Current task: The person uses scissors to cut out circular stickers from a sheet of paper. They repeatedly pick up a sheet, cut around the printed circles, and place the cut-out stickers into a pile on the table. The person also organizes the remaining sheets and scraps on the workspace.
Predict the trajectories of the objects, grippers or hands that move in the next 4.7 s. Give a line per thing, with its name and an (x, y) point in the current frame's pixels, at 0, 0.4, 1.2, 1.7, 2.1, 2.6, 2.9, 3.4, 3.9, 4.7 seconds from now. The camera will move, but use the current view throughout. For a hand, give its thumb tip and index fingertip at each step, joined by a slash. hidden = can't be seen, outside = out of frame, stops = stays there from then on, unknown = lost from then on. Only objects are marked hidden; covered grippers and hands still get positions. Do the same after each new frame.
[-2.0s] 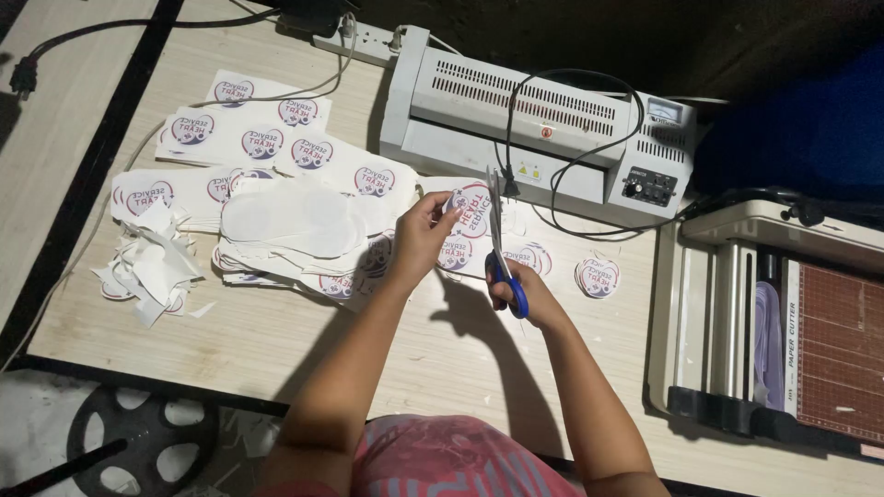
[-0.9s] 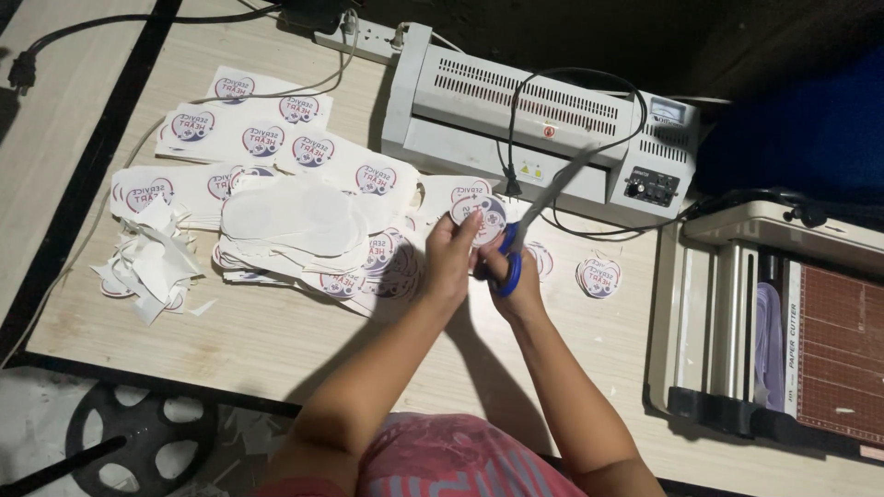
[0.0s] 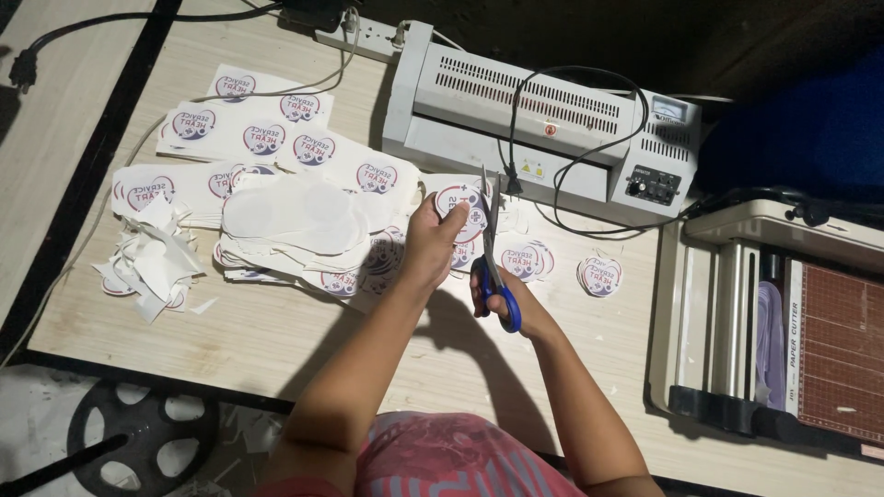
blue-handled scissors: (492, 262) (490, 262) (506, 261) (641, 259) (657, 249) (621, 243) (495, 222) (490, 220) (515, 217) (498, 264)
round heart-logo sticker: (461, 211) (458, 211) (456, 223) (596, 265) (615, 266) (608, 271) stops
paper piece with one heart-logo sticker: (463, 193) (463, 193) (463, 193) (463, 193) (463, 193) (463, 193) (463, 193) (461, 206) (453, 180) (461, 168)
left hand: (466, 204)/(468, 195) (464, 204)/(466, 195) (463, 219)/(462, 215) (597, 257)/(598, 240) (624, 259)/(629, 247) (550, 228)/(552, 217) (460, 207)/(447, 181) (459, 208)/(455, 205) (449, 215)/(447, 217) (456, 195)/(459, 190)
right hand: (496, 303)/(473, 284) (489, 299)/(477, 285) (492, 286)/(496, 273) (614, 262)/(626, 265) (648, 276)/(660, 266) (617, 255)/(625, 249) (502, 242)/(508, 230) (491, 244)/(498, 231) (486, 228)/(497, 222) (502, 303)/(472, 277)

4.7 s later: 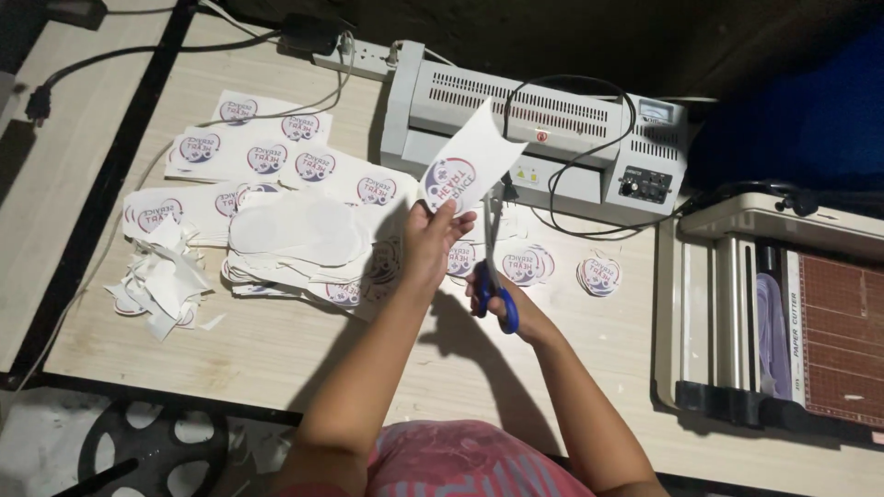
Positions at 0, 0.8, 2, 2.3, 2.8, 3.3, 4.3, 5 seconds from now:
blue-handled scissors: (492, 266) (486, 261) (494, 258) (497, 258) (490, 252) (491, 248) (507, 254) (510, 256)
paper piece with one heart-logo sticker: (456, 178) (462, 185) (464, 187) (468, 191) (483, 199) (486, 204) (478, 208) (474, 211)
left hand: (449, 202)/(452, 198) (450, 202)/(449, 216) (462, 210)/(462, 211) (456, 206)/(462, 216) (475, 217)/(476, 225) (477, 223)/(476, 237) (459, 209)/(453, 230) (456, 207)/(453, 227)
right hand: (496, 302)/(468, 281) (490, 302)/(465, 272) (488, 300)/(481, 281) (489, 303)/(487, 284) (497, 294)/(469, 282) (502, 290)/(472, 280) (499, 295)/(494, 279) (504, 302)/(500, 284)

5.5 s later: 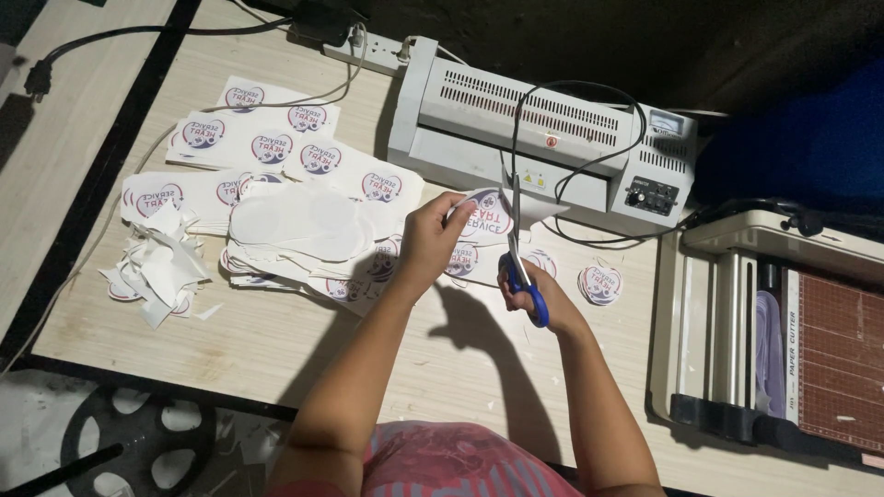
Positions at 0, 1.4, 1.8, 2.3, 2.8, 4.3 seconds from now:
left hand: (472, 206)/(473, 205) (480, 212)/(487, 215) (488, 210)/(488, 213) (490, 210)/(492, 214) (489, 210)/(489, 220) (486, 216)/(478, 230)

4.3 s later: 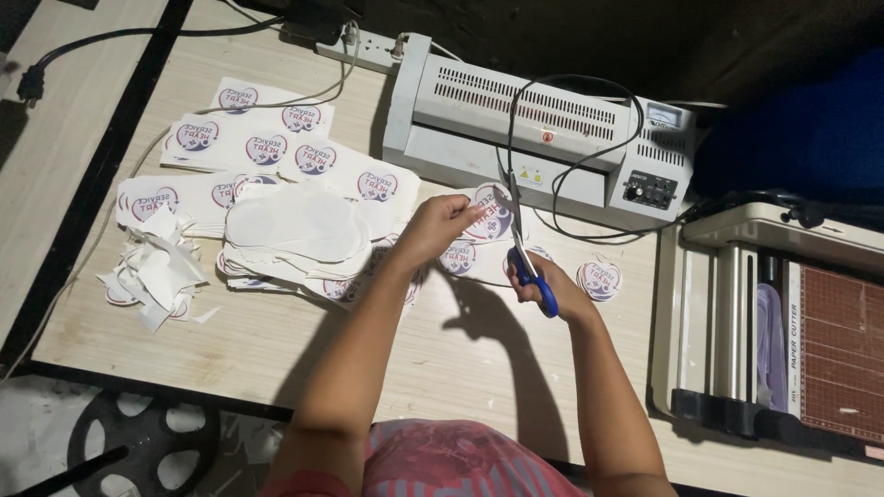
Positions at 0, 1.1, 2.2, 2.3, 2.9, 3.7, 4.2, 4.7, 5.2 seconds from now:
blue-handled scissors: (521, 248) (614, 259) (537, 249) (491, 249) (503, 210) (515, 263) (497, 261) (499, 265) (507, 265)
paper piece with one heart-logo sticker: (488, 213) (577, 258) (609, 282) stops
long paper strip with heart logos: (489, 261) (489, 261) (489, 261) (489, 261) (488, 260) (491, 167) (502, 157) (511, 167) (530, 190)
left hand: (482, 212)/(475, 227) (569, 253)/(571, 240) (510, 267)/(512, 260) (479, 272)/(470, 259) (455, 254)/(454, 233) (442, 208)/(440, 205) (449, 208)/(447, 201) (447, 202)/(447, 195) (461, 208)/(463, 203)
right hand: (522, 297)/(510, 275) (587, 258)/(598, 259) (544, 271)/(549, 251) (508, 275)/(508, 244) (511, 240)/(516, 231) (518, 295)/(495, 277) (504, 304)/(476, 286) (488, 305)/(490, 294) (508, 306)/(495, 290)

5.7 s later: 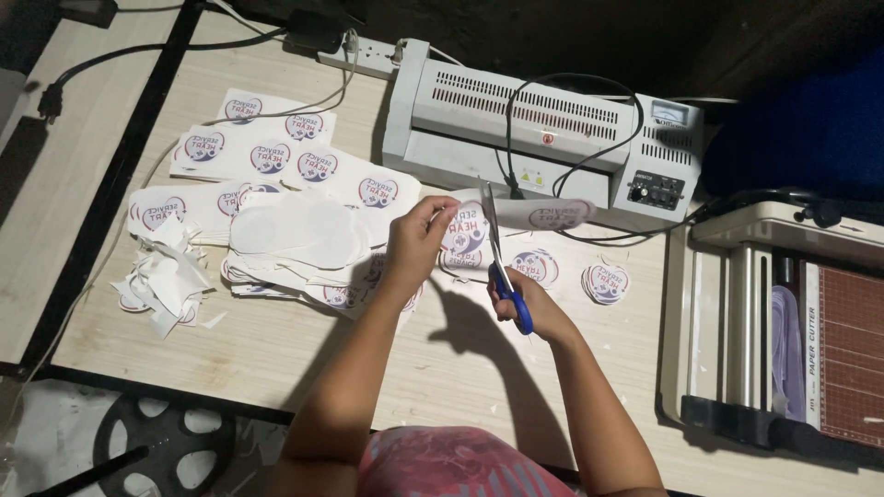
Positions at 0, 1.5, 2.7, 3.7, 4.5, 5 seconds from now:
blue-handled scissors: (499, 265) (497, 243) (492, 247) (492, 252) (496, 246) (568, 234)
long paper strip with heart logos: (532, 215) hidden hidden hidden hidden (478, 197)
round heart-logo sticker: (464, 232) (456, 190) (450, 193) (467, 206) (465, 197) (514, 215)
left hand: (452, 209)/(457, 204) (446, 194)/(447, 200) (433, 188)/(438, 189) (449, 197)/(453, 194) (446, 199)/(451, 194) (501, 225)/(500, 222)
right hand: (495, 309)/(493, 291) (484, 274)/(494, 270) (479, 281)/(493, 277) (486, 284)/(487, 282) (475, 272)/(489, 276) (532, 242)/(528, 243)

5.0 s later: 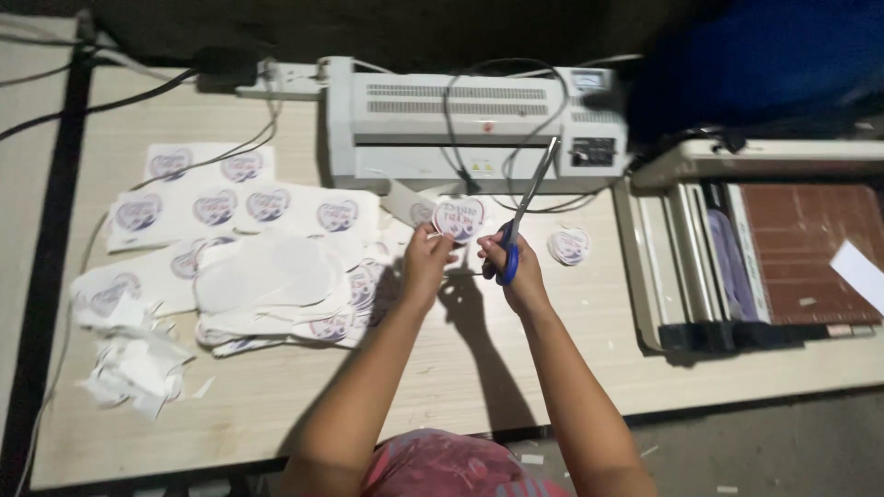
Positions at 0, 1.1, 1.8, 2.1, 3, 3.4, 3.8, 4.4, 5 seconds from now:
blue-handled scissors: (515, 225) (614, 217) (608, 240) (522, 284) (473, 292) stops
long paper strip with heart logos: (412, 206) (412, 206) (412, 206) (412, 206) (415, 213) (486, 219) (480, 254) (498, 264) (498, 264)
round heart-logo sticker: (459, 218) (571, 240) stops
bunch of white paper scraps: (461, 217) (461, 217) (461, 217) (461, 217) (461, 217) (461, 217) (461, 217) (443, 206) (437, 206)
left hand: (450, 232)/(448, 229) (581, 253)/(581, 236) (567, 273)/(571, 258) (472, 308)/(467, 290) (454, 324)/(444, 299) (455, 325)/(447, 299) (459, 260)/(437, 242) (446, 231)/(414, 206) (438, 229)/(421, 196)
right hand: (484, 243)/(480, 243) (599, 252)/(608, 236) (593, 249)/(611, 238) (541, 285)/(547, 259) (443, 230)/(450, 210) (520, 216)/(515, 214) (507, 249)/(508, 236) (453, 224)/(470, 204) (445, 221)/(454, 201)

